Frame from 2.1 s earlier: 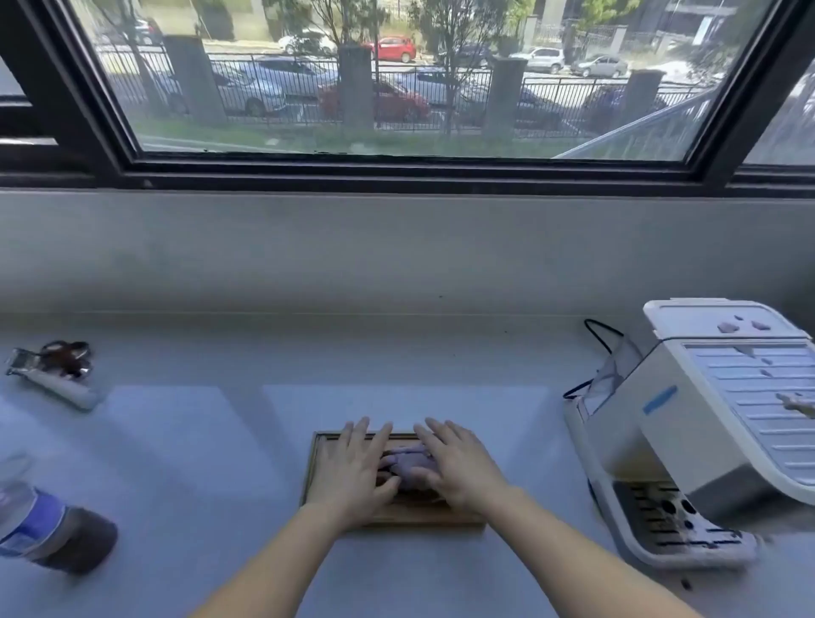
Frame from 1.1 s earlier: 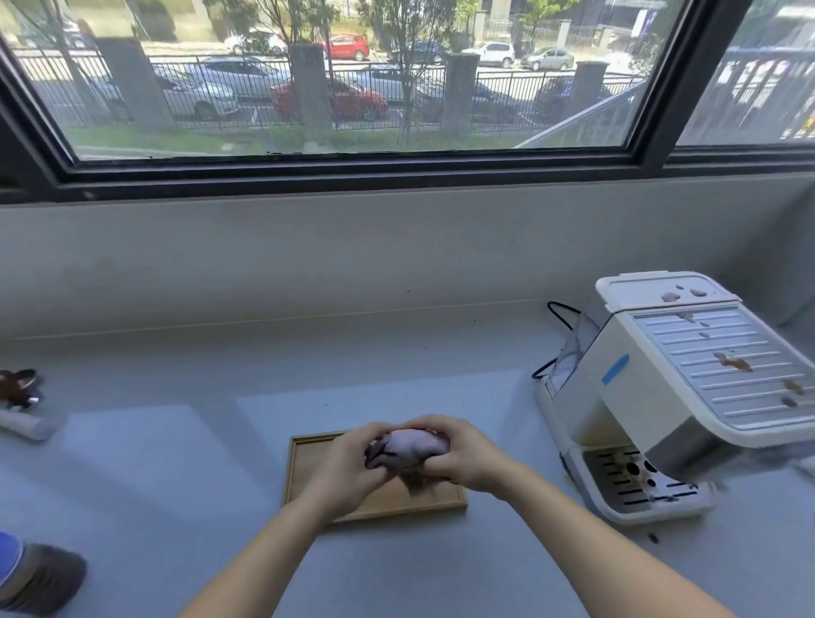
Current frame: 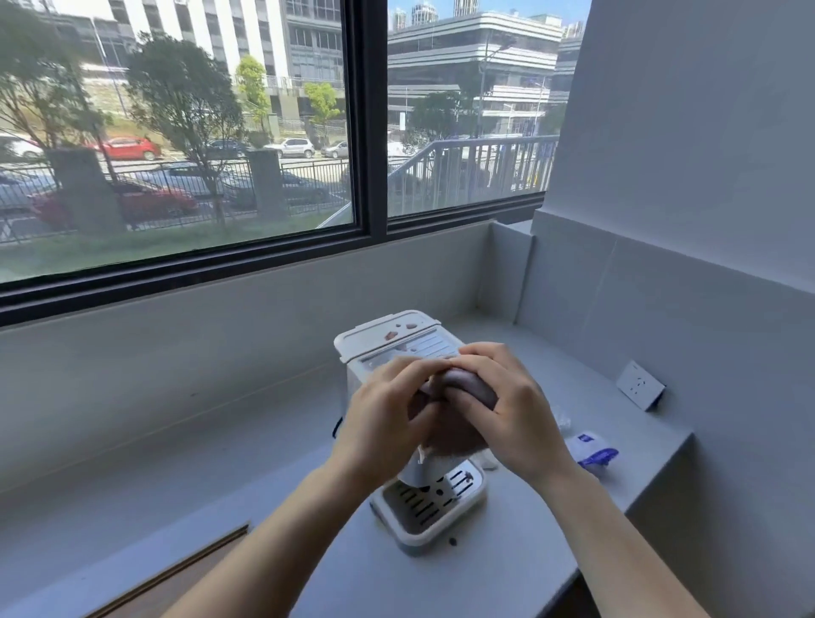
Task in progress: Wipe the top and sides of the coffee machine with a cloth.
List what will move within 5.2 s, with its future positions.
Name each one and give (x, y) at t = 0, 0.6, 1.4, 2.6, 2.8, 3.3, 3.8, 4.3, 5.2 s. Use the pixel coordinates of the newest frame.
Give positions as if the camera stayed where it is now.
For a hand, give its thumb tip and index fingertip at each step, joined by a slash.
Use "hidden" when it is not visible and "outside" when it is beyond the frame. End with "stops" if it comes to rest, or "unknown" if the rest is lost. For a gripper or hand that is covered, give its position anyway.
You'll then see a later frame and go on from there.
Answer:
grey-purple cloth: (455, 405) (459, 411) (476, 391) (444, 382) (451, 370) (435, 374) (434, 367) (432, 369) (423, 340)
left hand: (432, 404)/(450, 362) (430, 394)/(434, 374) (430, 406)/(431, 405) stops
right hand: (451, 388)/(444, 365) (459, 404)/(461, 379) (488, 382)/(482, 371) (435, 379)/(425, 369) (444, 361)/(434, 358) (433, 374)/(422, 367) (427, 359)/(414, 355) (424, 355)/(409, 353) (422, 322)/(409, 321)

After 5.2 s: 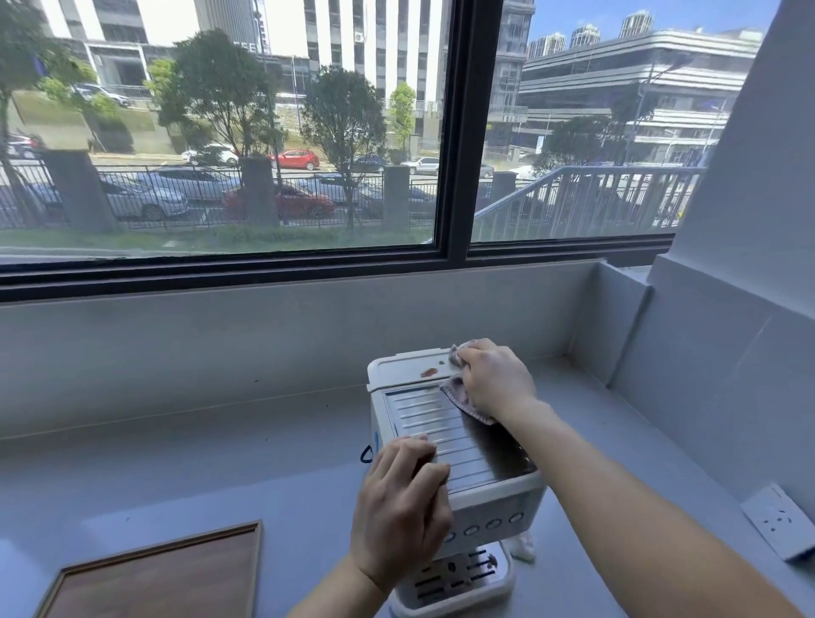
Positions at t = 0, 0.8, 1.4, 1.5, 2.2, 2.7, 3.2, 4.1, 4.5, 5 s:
grey-purple cloth: (463, 386) (452, 377) (446, 408) (456, 405) (444, 433) (462, 426) (433, 378) (421, 368) (441, 362) (410, 402)
left hand: (436, 472)/(441, 470) (433, 473)/(442, 469) (434, 470)/(442, 466) (432, 476)/(441, 469) (443, 462)/(425, 405) (450, 431)/(451, 402) (455, 386)/(445, 370) (429, 361)/(438, 355) (475, 358)/(477, 354) (405, 403)/(415, 393)
right hand: (467, 365)/(455, 360) (453, 364)/(441, 356) (449, 404)/(440, 393) (460, 395)/(448, 381) (449, 422)/(430, 381) (453, 419)/(470, 371) (432, 428)/(478, 371) (433, 424)/(471, 378) (451, 426)/(464, 406) (486, 426)/(474, 416)

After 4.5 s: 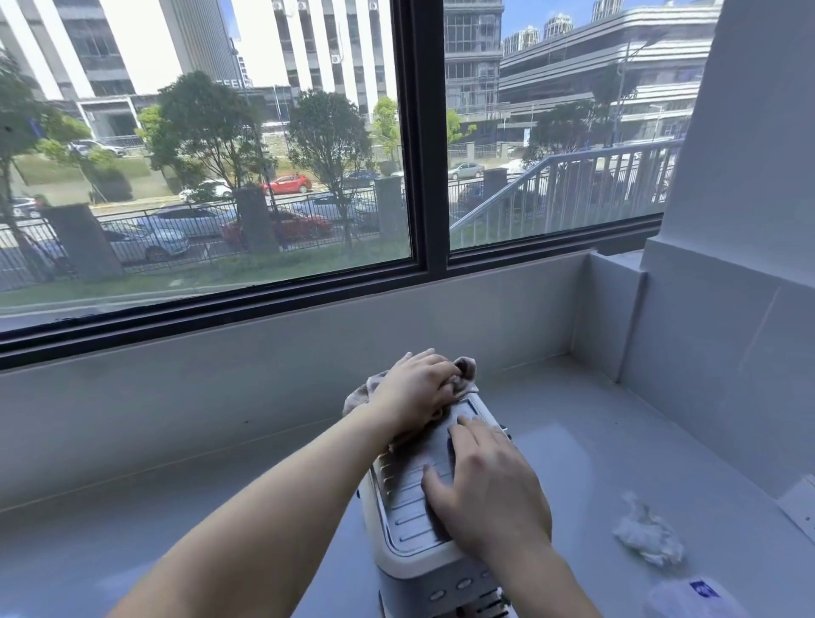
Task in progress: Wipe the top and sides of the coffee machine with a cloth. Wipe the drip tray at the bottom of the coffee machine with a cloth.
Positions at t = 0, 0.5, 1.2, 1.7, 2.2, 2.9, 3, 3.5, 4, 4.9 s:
grey-purple cloth: (420, 389) (386, 440) (449, 407) (423, 467) (498, 461) (530, 511) (538, 503) (575, 617) outside outside
left hand: (455, 380)/(458, 374) (381, 441)/(392, 428) (431, 365)/(447, 358) (439, 492)/(404, 412) (449, 502)/(415, 427) (438, 499)/(416, 433) (438, 488)/(417, 429) (390, 577)/(358, 517) outside outside
right hand: (429, 466)/(445, 437) (470, 459)/(455, 449) (422, 427)/(451, 346) (427, 480)/(420, 411) (500, 491)/(493, 443) (502, 506)/(528, 469) (517, 500)/(545, 468) (567, 589)/(560, 569) outside/(528, 596) outside

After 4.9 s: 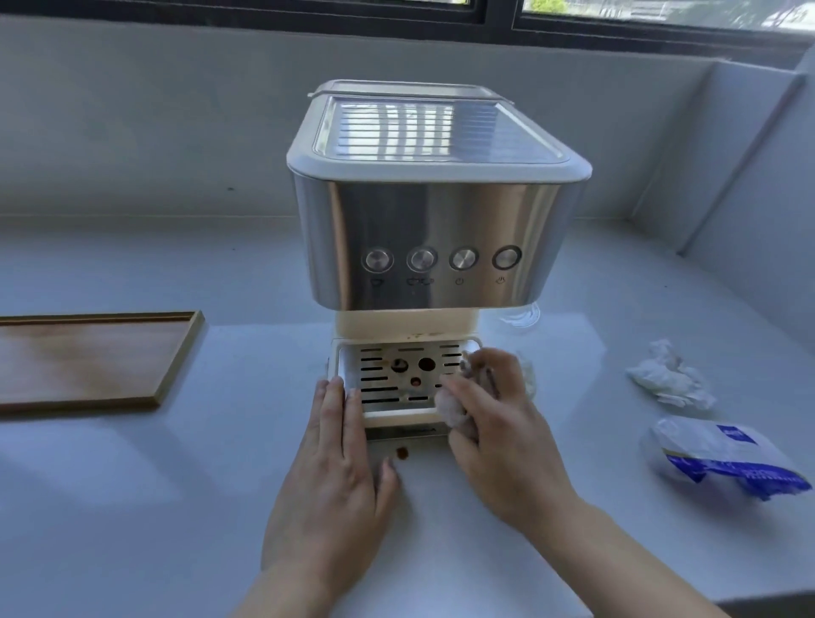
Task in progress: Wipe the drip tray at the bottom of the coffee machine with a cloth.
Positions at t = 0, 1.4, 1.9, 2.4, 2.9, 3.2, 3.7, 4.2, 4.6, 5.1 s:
grey-purple cloth: (461, 403) (441, 375) (392, 393) (375, 403) (413, 388) (420, 382) (417, 356) (364, 359) (449, 342) (474, 372)
left hand: (393, 448)/(343, 375) (378, 451)/(348, 378) (372, 455)/(351, 378) (341, 452)/(340, 402) (333, 470)/(335, 409) (333, 477)/(337, 414) (385, 458)/(365, 380) (370, 457)/(366, 378) (368, 459)/(364, 376) (372, 456)/(368, 383)
right hand: (458, 416)/(444, 386) (431, 380)/(427, 350) (386, 414)/(376, 367) (378, 423)/(366, 394) (409, 406)/(401, 376) (415, 402)/(410, 361) (410, 364)/(422, 347) (369, 360)/(369, 356) (466, 345)/(458, 338) (454, 348)/(458, 340)

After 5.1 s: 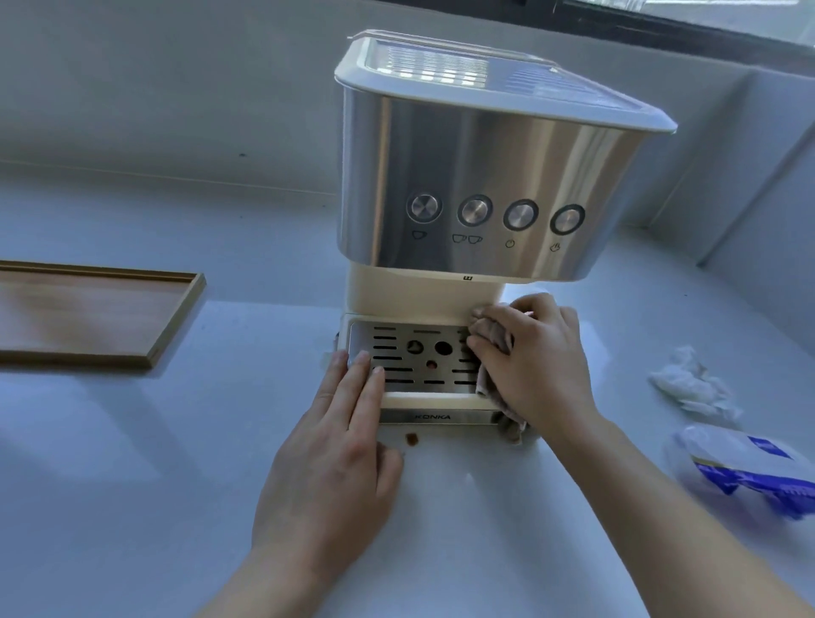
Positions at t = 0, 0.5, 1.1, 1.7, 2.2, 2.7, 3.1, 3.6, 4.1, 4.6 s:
grey-purple cloth: (493, 361) (445, 346) (385, 351) (309, 357) (322, 350) (306, 457) (390, 508) (410, 515) (456, 462) (528, 436)
left hand: (384, 437)/(382, 361) (387, 437)/(382, 351) (377, 432)/(373, 384) (275, 327)/(266, 312) (327, 327)/(314, 336) (307, 438)/(310, 429) (379, 475)/(363, 467) (363, 467)/(391, 449) (330, 424)/(359, 377) (329, 438)/(355, 384)
right hand: (474, 333)/(477, 325) (444, 346)/(435, 337) (399, 376)/(366, 320) (471, 358)/(455, 342) (454, 367)/(449, 352) (454, 369)/(453, 355) (464, 369)/(457, 352) (402, 512)/(388, 441) (458, 470)/(457, 449) (531, 453)/(537, 427)

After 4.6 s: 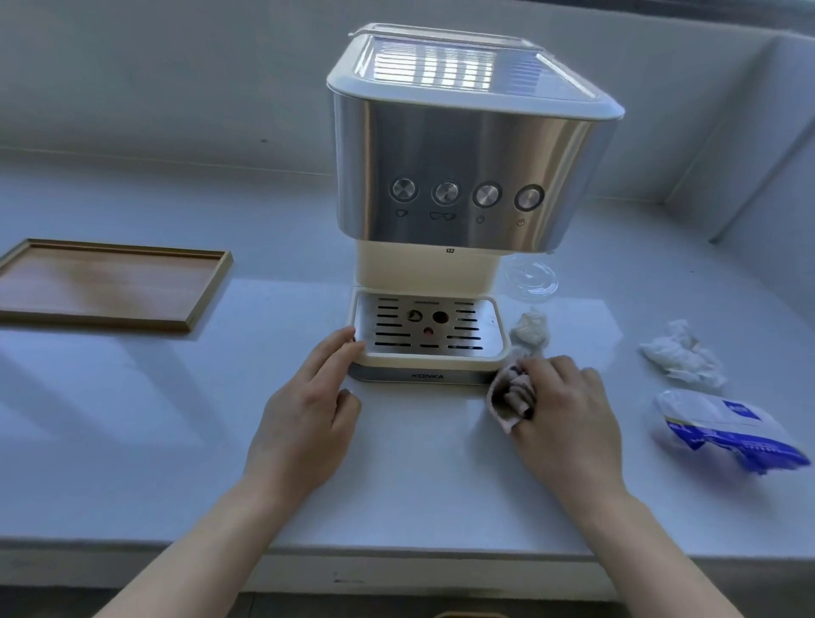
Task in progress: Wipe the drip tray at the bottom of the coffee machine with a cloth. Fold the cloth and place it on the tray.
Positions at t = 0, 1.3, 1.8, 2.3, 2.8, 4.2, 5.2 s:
grey-purple cloth: (513, 395) (464, 372) (429, 391) (317, 448) (191, 529) outside (7, 392)
left hand: (337, 391)/(360, 346) (346, 402)/(363, 347) (346, 419)/(348, 342) (359, 523)/(331, 335) (141, 589)/(190, 508) outside/(32, 366) outside/(45, 356)
right hand: (514, 409)/(523, 388) (486, 384)/(479, 356) (454, 386)/(440, 371) (337, 469)/(344, 435) outside/(207, 471) outside/(17, 355) (3, 425)/(36, 349)

